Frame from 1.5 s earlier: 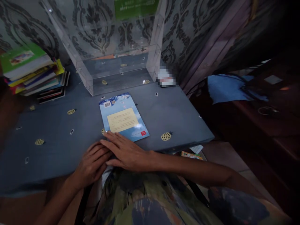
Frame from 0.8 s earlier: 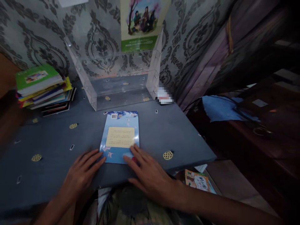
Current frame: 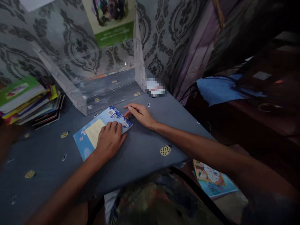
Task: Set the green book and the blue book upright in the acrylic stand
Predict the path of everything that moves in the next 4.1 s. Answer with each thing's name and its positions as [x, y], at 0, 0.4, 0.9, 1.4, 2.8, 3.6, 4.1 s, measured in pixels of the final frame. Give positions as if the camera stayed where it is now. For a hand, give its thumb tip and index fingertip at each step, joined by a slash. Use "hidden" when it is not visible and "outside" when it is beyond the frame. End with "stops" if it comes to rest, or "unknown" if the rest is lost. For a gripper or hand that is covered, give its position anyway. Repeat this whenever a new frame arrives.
blue illustrated book: [101, 131] [103, 131] [102, 130] [101, 130] [104, 136] stops
left hand: [125, 133]/[122, 127] [124, 130]/[122, 126] [122, 128]/[122, 126] [124, 131]/[123, 126] [110, 167]/[110, 151] [107, 162]/[112, 154] [105, 162]/[112, 153]
right hand: [127, 107]/[122, 110] [128, 107]/[123, 111] [128, 106]/[124, 111] [126, 120]/[129, 126] [122, 119]/[117, 114] [114, 143]/[108, 143] [114, 149]/[108, 151]

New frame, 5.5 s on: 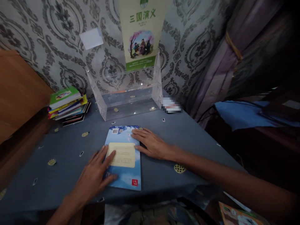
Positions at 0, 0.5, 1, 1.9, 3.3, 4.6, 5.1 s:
blue illustrated book: [122, 154] [125, 187] [117, 142] [128, 142] [128, 144] [128, 142] [118, 143]
left hand: [113, 174]/[115, 152] [100, 223]/[113, 196] [86, 140]/[98, 134] [111, 131]/[111, 131] [114, 131]/[115, 127] [138, 176]/[144, 167] [104, 159]/[103, 157]
right hand: [135, 147]/[130, 137] [156, 211]/[138, 168] [145, 153]/[140, 153] [143, 135]/[147, 141] [135, 126]/[132, 120] [157, 165]/[147, 165] [123, 193]/[116, 185]

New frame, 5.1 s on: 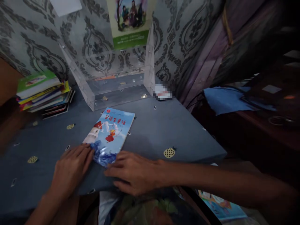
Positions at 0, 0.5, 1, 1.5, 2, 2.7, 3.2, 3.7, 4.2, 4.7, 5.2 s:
blue illustrated book: [107, 134] [102, 131] [105, 128] [105, 127] [104, 128] [104, 129] [104, 132] stops
left hand: [93, 152]/[92, 150] [122, 134]/[120, 129] [127, 126]/[124, 126] [126, 124]/[124, 125] [127, 126]/[124, 127] [126, 127]/[125, 124] [113, 111]/[114, 108] [126, 121]/[132, 117] [129, 126]/[134, 121] stops
right hand: [114, 183]/[107, 177] [128, 115]/[122, 114] [135, 107]/[130, 106] [136, 107]/[130, 107] [133, 112]/[132, 118] [131, 116]/[134, 122] [131, 117]/[134, 123] [132, 115]/[134, 121] [136, 125]/[131, 126] [134, 125]/[131, 126] [133, 128]/[127, 124]

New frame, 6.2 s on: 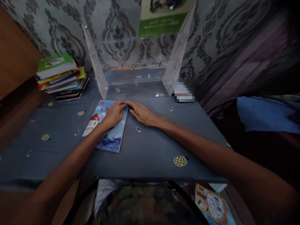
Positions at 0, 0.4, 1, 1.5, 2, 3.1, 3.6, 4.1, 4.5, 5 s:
blue illustrated book: [107, 122] [107, 123] [106, 125] [106, 124] [106, 124] [104, 125] [101, 122] [103, 127] [105, 127] [107, 126]
left hand: [123, 110]/[129, 106] [120, 121]/[129, 117] [108, 157]/[118, 148] [109, 153]/[116, 147] [109, 157]/[117, 152] [85, 156]/[90, 146] [81, 156]/[87, 148] [81, 154]/[86, 146] [87, 141]/[88, 141] [92, 122]/[93, 117]
right hand: [130, 111]/[124, 103] [130, 115]/[122, 111] [126, 147]/[113, 142] [124, 149]/[113, 142] [123, 155]/[112, 150] [119, 158]/[109, 159] [79, 168]/[75, 148] [96, 122]/[94, 114] [110, 121]/[112, 110] [114, 135]/[116, 119]

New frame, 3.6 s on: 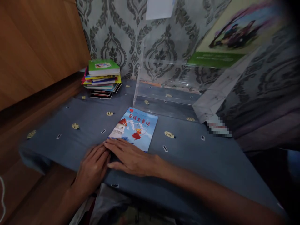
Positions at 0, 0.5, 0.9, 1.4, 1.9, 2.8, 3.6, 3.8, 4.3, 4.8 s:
blue illustrated book: [133, 129] [133, 134] [133, 134] [136, 133] [143, 135] [168, 122] [169, 119] [170, 114] stops
left hand: [108, 156]/[113, 150] [109, 154]/[114, 147] [115, 143]/[114, 142] [123, 125]/[122, 120] [131, 123]/[131, 120] [153, 107]/[153, 104] [153, 110]/[153, 108] [156, 117]/[154, 113] [160, 120]/[153, 113] [156, 119]/[152, 111]
right hand: [107, 169]/[104, 145] [124, 126]/[122, 117] [137, 129]/[139, 119] [140, 145]/[143, 129] [153, 136]/[157, 123] [185, 129]/[191, 112] [191, 123]/[194, 113] [197, 120]/[198, 113] [199, 119]/[197, 116] [197, 120]/[197, 119]

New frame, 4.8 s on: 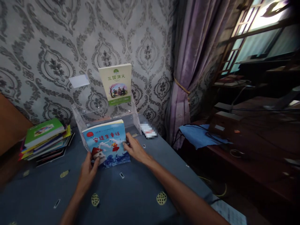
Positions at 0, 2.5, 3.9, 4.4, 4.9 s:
blue illustrated book: [108, 147] [114, 74] [117, 80] [116, 86] [117, 87]
left hand: [100, 156]/[97, 151] [104, 80]/[105, 77] [106, 86]/[103, 82] [107, 92]/[106, 93] unknown
right hand: [123, 143]/[123, 142] [127, 74]/[126, 69] [129, 82]/[128, 78] [130, 84]/[125, 80] [129, 87]/[126, 87]

